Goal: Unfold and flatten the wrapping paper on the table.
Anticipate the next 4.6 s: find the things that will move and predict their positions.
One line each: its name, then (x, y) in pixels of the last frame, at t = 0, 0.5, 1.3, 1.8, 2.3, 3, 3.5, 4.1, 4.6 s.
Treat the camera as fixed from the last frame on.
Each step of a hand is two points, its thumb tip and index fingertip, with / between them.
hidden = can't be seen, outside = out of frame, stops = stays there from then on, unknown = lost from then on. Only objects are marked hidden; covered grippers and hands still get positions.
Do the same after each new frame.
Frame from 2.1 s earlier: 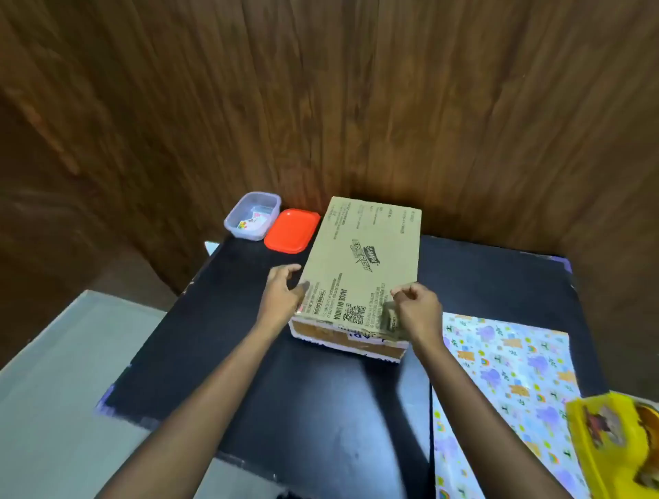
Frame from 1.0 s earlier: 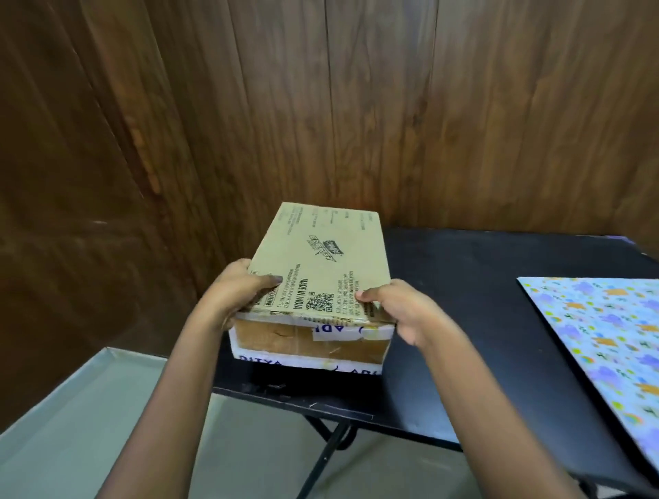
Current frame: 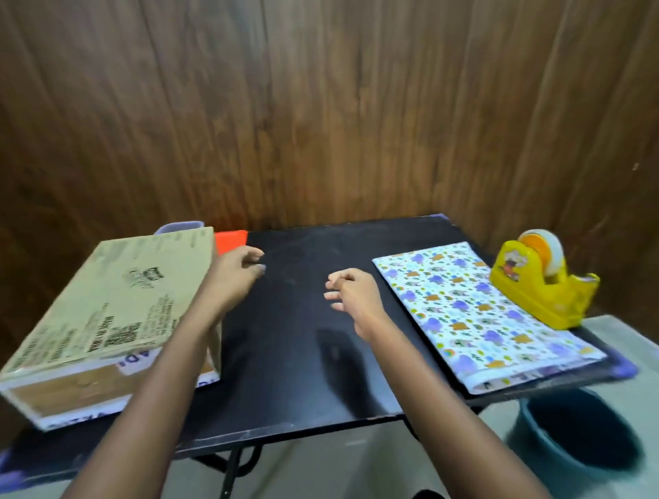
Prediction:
patterned wrapping paper: (474, 314) (474, 314) (474, 314) (427, 302) (399, 314) (389, 296) (408, 290) (342, 207) (326, 237)
yellow tape dispenser: (542, 283) (542, 283) (542, 279) (550, 276) (559, 273) (581, 272) stops
left hand: (260, 266)/(261, 255) (422, 273)/(416, 268) (370, 293)/(369, 281) (391, 294)/(379, 262) (360, 308)/(342, 289) (449, 339)/(438, 308) (379, 229)/(391, 213) (201, 172)/(209, 162) (213, 226)/(193, 188)
right hand: (337, 284)/(328, 280) (499, 269)/(486, 272) (543, 297)/(573, 292) (541, 297)/(571, 294) (538, 304)/(585, 304) (478, 314)/(480, 309) (477, 305)/(474, 293) (537, 170)/(539, 153) (464, 166)/(455, 166)

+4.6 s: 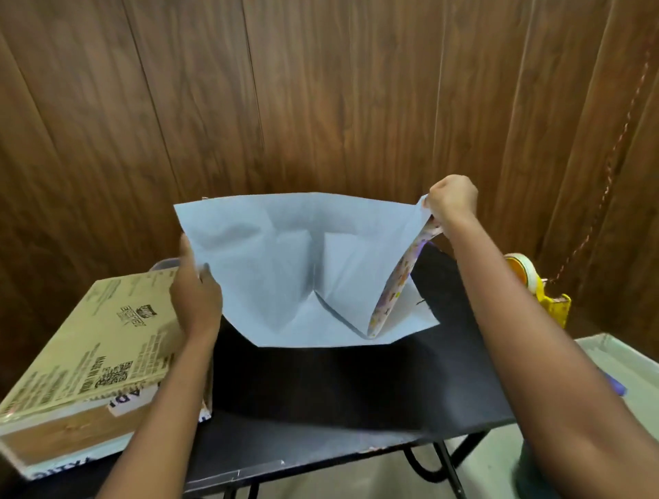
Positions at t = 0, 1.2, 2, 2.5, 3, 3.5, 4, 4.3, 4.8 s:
patterned wrapping paper: (314, 270) (337, 283) (350, 299) (343, 303) (345, 320) (334, 332) (331, 306) (326, 292) (328, 303)
left hand: (204, 263)/(186, 229) (363, 280)/(348, 269) (324, 278)/(321, 282) (306, 219)/(299, 229) (320, 219)/(321, 228) (258, 187)/(258, 197) (242, 172)/(245, 164) (251, 168)/(256, 166) (290, 288)/(280, 273)
right hand: (438, 200)/(431, 199) (400, 200)/(394, 184) (357, 189)/(383, 178) (386, 205)/(374, 175) (375, 220)/(363, 217) (417, 209)/(407, 215) (414, 184)/(416, 147) (346, 303)/(350, 284) (353, 308)/(349, 302)

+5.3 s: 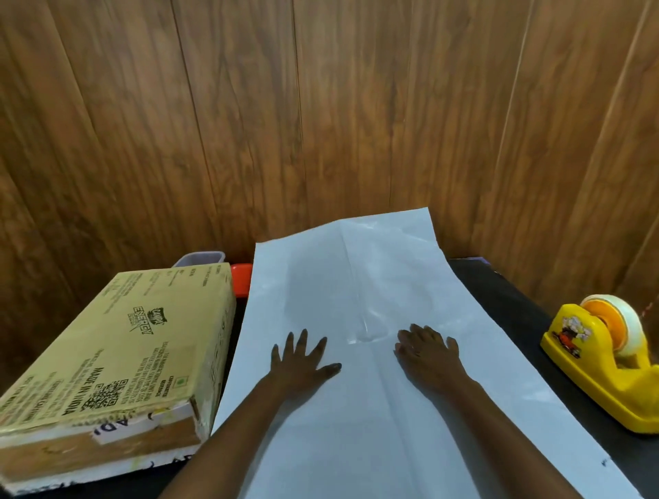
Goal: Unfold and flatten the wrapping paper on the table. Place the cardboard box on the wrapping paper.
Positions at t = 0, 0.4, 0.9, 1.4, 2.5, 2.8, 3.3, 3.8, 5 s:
cardboard box: (129, 365) (129, 365) (129, 365) (129, 365) (129, 365) (141, 357) (203, 294) (330, 329) (378, 339)
patterned wrapping paper: (366, 355) (370, 369) (375, 386) (383, 417) (306, 490) stops
left hand: (337, 366)/(321, 336) (341, 379)/(320, 343) (346, 385)/(332, 344) (338, 379)/(324, 347) (248, 312)/(265, 310) (78, 340)/(33, 337) (153, 272)/(127, 263) (286, 305)/(271, 281) (287, 348)/(288, 311)
right hand: (401, 345)/(399, 341) (391, 351)/(394, 338) (388, 358)/(393, 336) (388, 359)/(390, 339) (321, 321)/(307, 324) (194, 338)/(196, 346) (234, 307)/(237, 307) (360, 345)/(360, 347) (488, 352)/(503, 349)

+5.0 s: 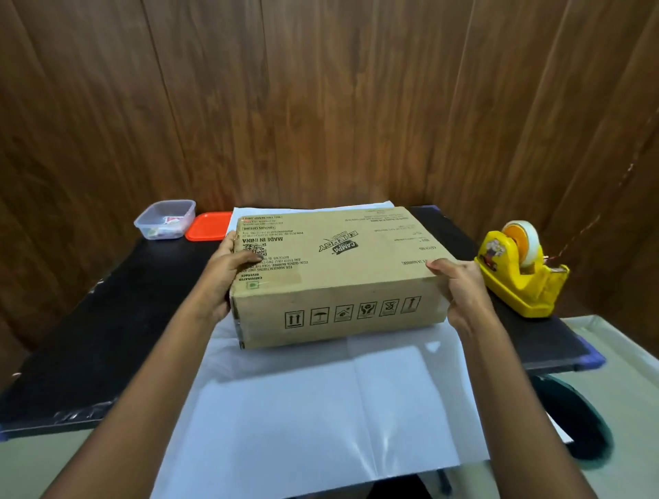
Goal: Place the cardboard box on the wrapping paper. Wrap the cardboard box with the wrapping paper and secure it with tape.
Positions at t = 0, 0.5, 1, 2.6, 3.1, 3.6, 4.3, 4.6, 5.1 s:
cardboard box: (342, 273) (340, 291) (345, 294) (344, 315) stops
patterned wrapping paper: (335, 386) (335, 386) (335, 386) (335, 386) (292, 224) (279, 209) (276, 151) (281, 152) (283, 216)
left hand: (262, 260)/(262, 230) (255, 281)/(256, 250) (260, 289)/(260, 255) (276, 215)/(283, 212) (255, 223)/(228, 218) (247, 206)/(246, 202) (214, 172)/(220, 159) (201, 175)/(209, 162) (184, 220)/(178, 217)
right hand: (422, 258)/(436, 259) (431, 279)/(450, 281) (432, 288)/(454, 288) (340, 212)/(332, 213) (326, 217)/(325, 217) (325, 207)/(325, 203) (340, 132)/(337, 115) (351, 129)/(354, 129) (382, 181)/(382, 190)

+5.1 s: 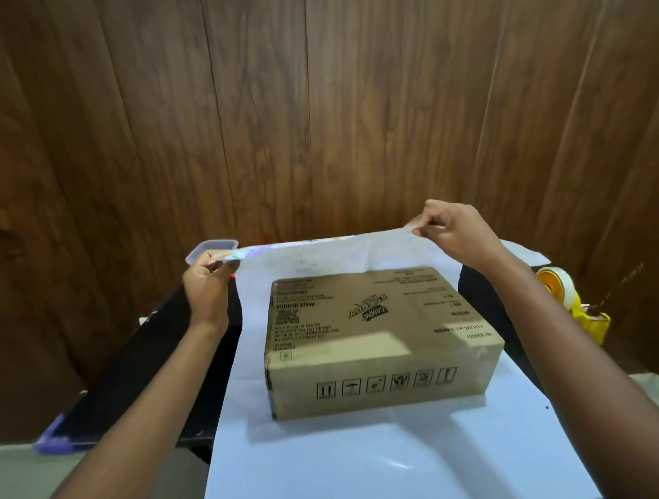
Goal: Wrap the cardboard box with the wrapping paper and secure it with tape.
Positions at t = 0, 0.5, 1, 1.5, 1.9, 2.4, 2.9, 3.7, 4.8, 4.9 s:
cardboard box: (379, 337) (379, 337) (379, 337) (379, 337) (362, 352) (350, 331) (353, 324) stops
patterned wrapping paper: (345, 259) (348, 316) (366, 315) (372, 311) (354, 297) (337, 273) stops
left hand: (242, 259)/(239, 256) (325, 366)/(268, 343) (312, 366)/(240, 348) (361, 369)/(373, 322) (342, 344)/(356, 304) (327, 322)/(343, 282) (330, 325)/(348, 284) (328, 347)/(360, 297) (329, 338)/(365, 301) (331, 339)/(365, 302)
right hand: (417, 228)/(417, 236) (434, 329)/(434, 338) (414, 341)/(422, 350) (400, 357)/(410, 348) (399, 349)/(386, 299) (381, 313)/(370, 292) (362, 402)/(352, 367) (370, 398)/(345, 373) (380, 447)/(368, 410) (380, 452)/(368, 413)

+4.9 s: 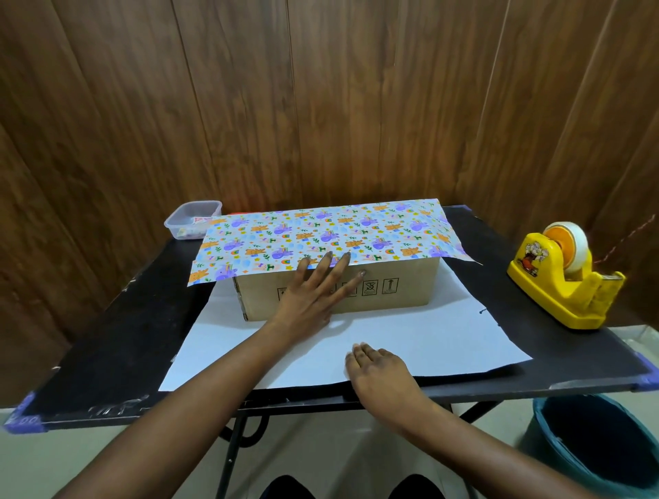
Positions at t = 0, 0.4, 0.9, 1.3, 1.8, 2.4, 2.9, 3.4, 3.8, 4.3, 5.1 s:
left hand: (320, 306)/(356, 266) (321, 305)/(354, 266) (325, 295)/(354, 265) (328, 306)/(344, 276) (330, 221)/(315, 206) (305, 221)/(292, 206) (318, 242)/(304, 222) (329, 248)/(321, 229) (318, 284)/(324, 243) (322, 281)/(328, 240) (340, 281)/(355, 243)
right hand: (372, 418)/(360, 380) (374, 421)/(364, 381) (339, 339)/(352, 343) (354, 233)/(348, 223) (351, 242)/(350, 226) (358, 211)/(367, 200) (365, 212)/(380, 201) (349, 247)/(348, 232) (349, 246)/(350, 231) (357, 280)/(352, 242) (369, 285)/(360, 238)

